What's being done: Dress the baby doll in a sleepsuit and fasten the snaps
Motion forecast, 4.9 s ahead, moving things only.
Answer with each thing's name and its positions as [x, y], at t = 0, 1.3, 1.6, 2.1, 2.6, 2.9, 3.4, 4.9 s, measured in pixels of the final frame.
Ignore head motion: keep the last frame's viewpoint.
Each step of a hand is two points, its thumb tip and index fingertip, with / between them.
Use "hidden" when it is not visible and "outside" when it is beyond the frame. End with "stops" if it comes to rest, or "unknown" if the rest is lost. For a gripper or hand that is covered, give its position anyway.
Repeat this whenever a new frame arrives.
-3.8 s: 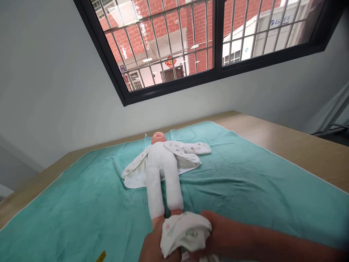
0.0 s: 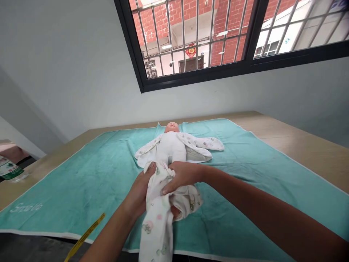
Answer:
white patterned baby pants: [165, 200] [168, 198] [165, 203] [160, 202] [169, 202] [169, 204] [167, 219] [147, 201]
left hand: [157, 163]/[166, 165] [162, 189]/[167, 177] [151, 165]/[163, 166] [145, 171]/[159, 172] [167, 197]/[164, 178] [158, 192]/[153, 178] [153, 214]/[148, 197] unknown
right hand: [168, 190]/[163, 182] [167, 169]/[165, 167] [164, 200]/[155, 187] [157, 190]/[149, 187] [160, 176]/[154, 173] [161, 190]/[153, 186] [156, 206]/[158, 194] [160, 211]/[152, 198]

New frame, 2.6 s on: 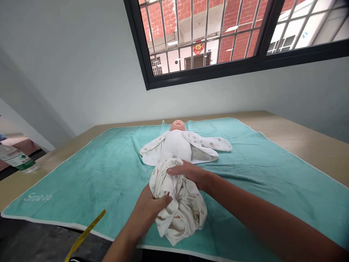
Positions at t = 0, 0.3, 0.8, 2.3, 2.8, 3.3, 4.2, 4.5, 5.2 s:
white patterned baby pants: [177, 200] [176, 202] [173, 217] [153, 198] [155, 198] [163, 210] [179, 199] [182, 194] [187, 205]
left hand: [175, 195]/[171, 176] [164, 190]/[159, 175] [159, 211]/[154, 194] unknown
right hand: [168, 173]/[161, 171] [169, 188]/[160, 183] [162, 203]/[164, 192] [167, 208]/[159, 196] [163, 199]/[159, 188] [160, 189]/[160, 190] [168, 177]/[169, 177] [172, 180]/[170, 172] [192, 196]/[187, 192]

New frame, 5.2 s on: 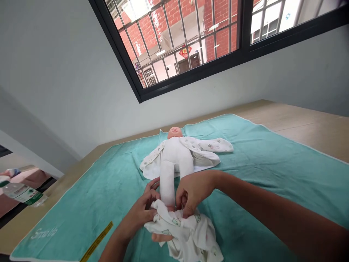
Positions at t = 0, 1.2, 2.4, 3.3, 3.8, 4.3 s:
white patterned baby pants: [185, 230] [177, 192] [180, 179] [183, 177] [182, 178] [182, 175]
left hand: [162, 212]/[159, 205] [167, 167]/[168, 164] [168, 151]/[167, 150] [166, 143]/[165, 144] [166, 146]/[166, 148] [166, 162]/[171, 155]
right hand: [187, 219]/[184, 214] [185, 160]/[183, 161] [186, 143]/[185, 144] [183, 139]/[183, 139] [183, 140]/[184, 141] [193, 154]/[190, 153]

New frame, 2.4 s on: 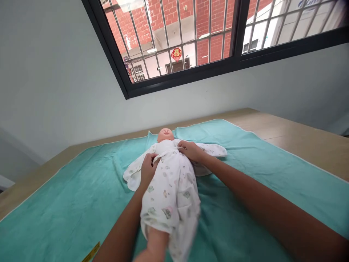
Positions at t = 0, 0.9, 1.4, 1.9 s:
left hand: [158, 159]/[157, 158] [156, 149]/[154, 150] [156, 153]/[156, 154] [157, 174]/[163, 164]
right hand: [179, 150]/[178, 151] [176, 144]/[175, 144] [177, 146]/[177, 146] [188, 163]/[184, 162]

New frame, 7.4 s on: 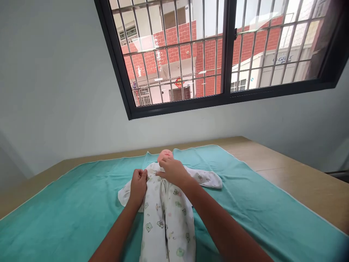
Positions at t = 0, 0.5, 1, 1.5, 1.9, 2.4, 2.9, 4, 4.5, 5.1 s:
white patterned baby pants: [168, 213] [163, 215] [165, 208] [162, 199] [161, 205] [164, 215] [166, 206] [169, 208] [170, 213] [167, 227]
white patterned long-sleeved baby top: [192, 174] [192, 174] [192, 174] [192, 174] [192, 174] [192, 174] [181, 167] [178, 165] [177, 168] [177, 169]
left hand: [147, 170]/[145, 175] [152, 176]/[153, 173] [149, 169]/[147, 172] [153, 167]/[151, 172] [152, 167]/[152, 172] [154, 189]/[154, 183] [155, 181]/[158, 178] [158, 183]/[158, 176] [154, 185]/[152, 176] [152, 187]/[150, 176]
right hand: [158, 173]/[161, 171] [169, 167]/[168, 170] [167, 163]/[168, 167] [172, 164]/[172, 164] [172, 163]/[173, 162] [182, 173]/[182, 176] [178, 175]/[178, 176] [177, 174]/[175, 173] [175, 180]/[177, 182] [181, 180]/[179, 176]

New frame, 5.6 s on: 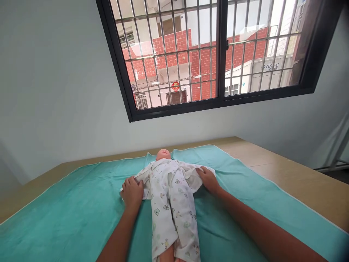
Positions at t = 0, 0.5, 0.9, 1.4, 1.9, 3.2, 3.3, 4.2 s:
white patterned long-sleeved baby top: [181, 171] [190, 171] [189, 173] [172, 172] [154, 173] [133, 183] [134, 183] [137, 181]
left hand: [140, 181]/[134, 178] [135, 193]/[130, 202] [117, 185]/[115, 191] [149, 188]/[148, 195] [168, 203]/[170, 207] [170, 210]/[175, 207] [171, 212]/[176, 208] [163, 210]/[168, 205]
right hand: [197, 169]/[198, 175] [199, 187]/[197, 180] [214, 173]/[216, 175] [198, 169]/[192, 173] [174, 173]/[173, 179] [152, 164]/[154, 165] [152, 164]/[154, 165] [155, 159]/[155, 161]

